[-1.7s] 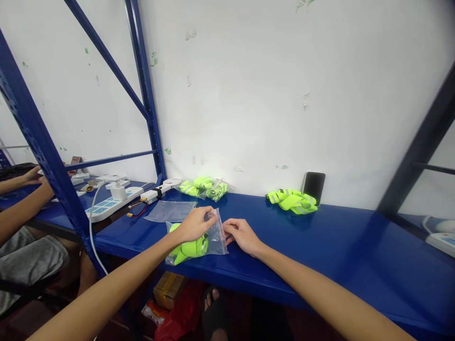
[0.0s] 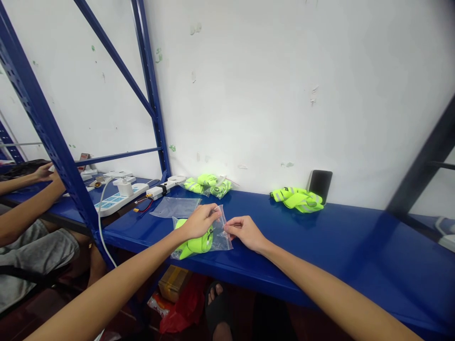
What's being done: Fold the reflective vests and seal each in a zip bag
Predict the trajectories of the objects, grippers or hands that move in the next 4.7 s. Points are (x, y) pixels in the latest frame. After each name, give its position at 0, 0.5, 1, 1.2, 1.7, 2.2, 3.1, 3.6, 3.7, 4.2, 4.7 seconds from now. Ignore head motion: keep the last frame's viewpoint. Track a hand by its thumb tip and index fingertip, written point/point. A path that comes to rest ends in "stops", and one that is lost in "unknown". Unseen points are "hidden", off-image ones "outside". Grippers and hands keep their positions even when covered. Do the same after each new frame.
zip bag packed with a neon vest: (202, 240) (202, 241) (201, 241) (201, 242) (200, 239) (197, 236) (198, 235) (201, 236) (201, 236) (203, 238) (216, 172)
left hand: (222, 210)/(219, 220) (223, 212)/(217, 220) (222, 210)/(219, 218) (220, 208)/(219, 214) (219, 207)/(220, 211) (214, 202)/(214, 207) (213, 201)/(213, 207) (224, 209)/(223, 213) (223, 208)/(223, 213) (215, 197)/(220, 213) (179, 192)/(182, 191)
right hand: (223, 227)/(224, 230) (222, 224)/(224, 226) (220, 218)/(221, 223) (222, 218)/(222, 220) (221, 221)/(222, 222) (220, 226)/(223, 230) (220, 225)/(223, 228) (227, 216)/(227, 224) (227, 216)/(227, 223) (226, 217)/(227, 223) (233, 172)/(232, 175)

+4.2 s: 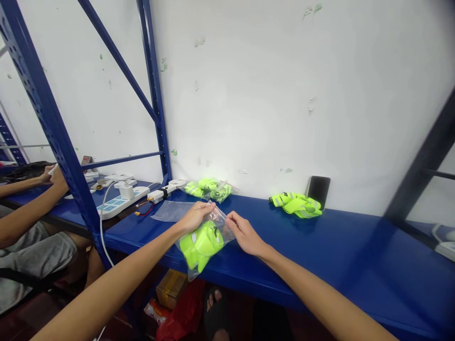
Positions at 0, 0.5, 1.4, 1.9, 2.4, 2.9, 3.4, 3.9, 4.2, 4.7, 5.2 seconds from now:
zip bag packed with a neon vest: (204, 242) (217, 177) (222, 179) stops
neon reflective strap vest: (297, 205) (297, 205) (264, 218) (243, 268) (221, 256) (226, 259) (233, 257) (225, 254) (221, 255) (226, 255) (226, 256)
left hand: (216, 202)/(220, 217) (180, 196)/(183, 194) (205, 218)/(210, 210) (222, 232)/(226, 221) (212, 210)/(219, 215) (218, 227)/(221, 212) (225, 216)/(225, 216) (214, 210)/(209, 215) (211, 205)/(209, 207) (214, 213)/(214, 214) (216, 213)/(220, 210)
right hand: (227, 221)/(227, 227) (233, 177)/(232, 179) (260, 227)/(259, 214) (248, 250)/(235, 219) (236, 206)/(226, 205) (244, 224)/(233, 206) (247, 208)/(232, 207) (241, 214)/(240, 196) (234, 223)/(235, 205) (239, 211)/(236, 213) (242, 210)/(239, 211)

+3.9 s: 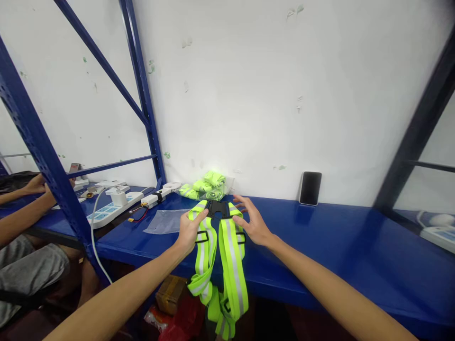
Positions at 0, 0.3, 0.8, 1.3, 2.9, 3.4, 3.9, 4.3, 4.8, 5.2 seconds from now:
neon reflective strap vest: (219, 256) (215, 257) (220, 257) (221, 258) (219, 259) (226, 265) (220, 266) (216, 267) (223, 268) (224, 268)
left hand: (208, 211)/(204, 217) (205, 207)/(203, 210) (208, 215)/(209, 216) (211, 215)/(215, 211) unknown
right hand: (235, 215)/(234, 197) (229, 224)/(230, 205) (234, 211)/(231, 213) (236, 210)/(233, 211) (229, 221)/(224, 213) (233, 217)/(230, 207) (232, 218)/(230, 203) (233, 214)/(220, 217) (238, 208)/(226, 209) (234, 212)/(224, 215)

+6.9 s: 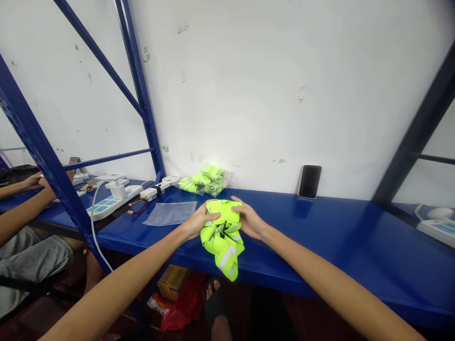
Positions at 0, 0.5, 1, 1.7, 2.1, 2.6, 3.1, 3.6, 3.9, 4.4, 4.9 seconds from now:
neon reflective strap vest: (223, 232) (226, 225) (229, 219) (228, 216) (221, 223) (217, 225) (217, 215) (218, 209) (219, 210) (222, 209) (217, 213)
clear zip bag: (171, 213) (171, 213) (171, 213) (171, 213) (171, 213) (171, 213) (171, 213) (169, 215) (179, 212) (187, 211) (188, 215)
left hand: (223, 214)/(221, 203) (224, 211)/(220, 200) (229, 224)/(229, 216) (225, 234)/(221, 206) (221, 218)/(222, 215) (220, 220)/(216, 214) (217, 217)/(213, 205) (196, 225)/(197, 202) (206, 225)/(207, 200) (213, 223)/(212, 195) (222, 228)/(219, 203)
right hand: (236, 208)/(231, 196) (231, 215)/(228, 207) (236, 215)/(231, 201) (239, 221)/(228, 209) (227, 223)/(219, 220) (221, 236)/(221, 203) (215, 207)/(221, 204) (220, 202)/(227, 201) (223, 201)/(227, 201) (223, 200)/(227, 199) (214, 207)/(218, 205)

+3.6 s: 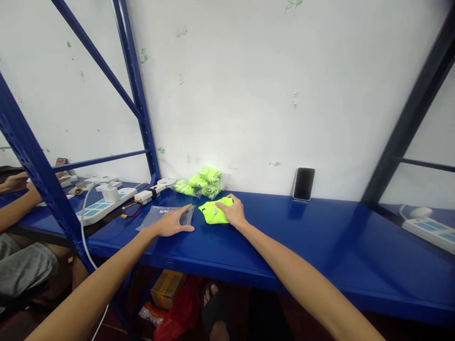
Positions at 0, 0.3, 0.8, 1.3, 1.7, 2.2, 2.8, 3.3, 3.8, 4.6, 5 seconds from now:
neon reflective strap vest: (215, 211) (217, 212) (219, 211) (215, 215) (209, 221) (202, 222) (177, 223) (173, 240) (177, 238) stops
clear zip bag: (166, 218) (177, 214) (186, 213) (187, 217) (182, 221) (181, 220) (180, 226) (179, 238) (182, 236) stops
left hand: (194, 228)/(194, 204) (204, 227)/(205, 202) (211, 226)/(210, 197) (220, 230)/(217, 204) (212, 239)/(212, 210) (206, 240)/(208, 212) (216, 237)/(218, 210) (200, 211)/(196, 224) (203, 208)/(199, 220) (202, 207)/(200, 217) (201, 207)/(199, 215)
right hand: (218, 203)/(225, 203) (221, 203)/(225, 203) (221, 201)/(225, 201) (212, 209)/(216, 207) (210, 212)/(215, 211) (207, 219)/(208, 220) (207, 216)/(200, 222) (200, 221)/(196, 221) (204, 217)/(203, 212) (203, 222)/(203, 223) (202, 222)/(203, 224)

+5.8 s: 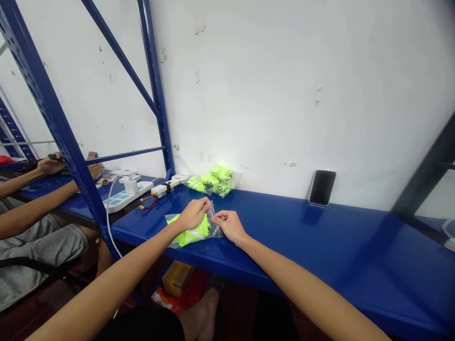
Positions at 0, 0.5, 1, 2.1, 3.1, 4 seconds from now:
neon reflective strap vest: (190, 231) (191, 230) (193, 231) (193, 230) (194, 230) (211, 216)
clear zip bag: (195, 230) (195, 230) (197, 229) (198, 228) (197, 228) (215, 215)
left hand: (211, 203)/(209, 211) (211, 204)/(210, 212) (215, 207)/(214, 212) (211, 203)/(211, 209) (212, 199)/(209, 209) (227, 194)/(227, 201)
right hand: (212, 218)/(212, 220) (212, 218)/(212, 221) (215, 214)/(213, 217) (217, 220)/(218, 228) (216, 213)/(215, 219) (230, 204)/(228, 212)

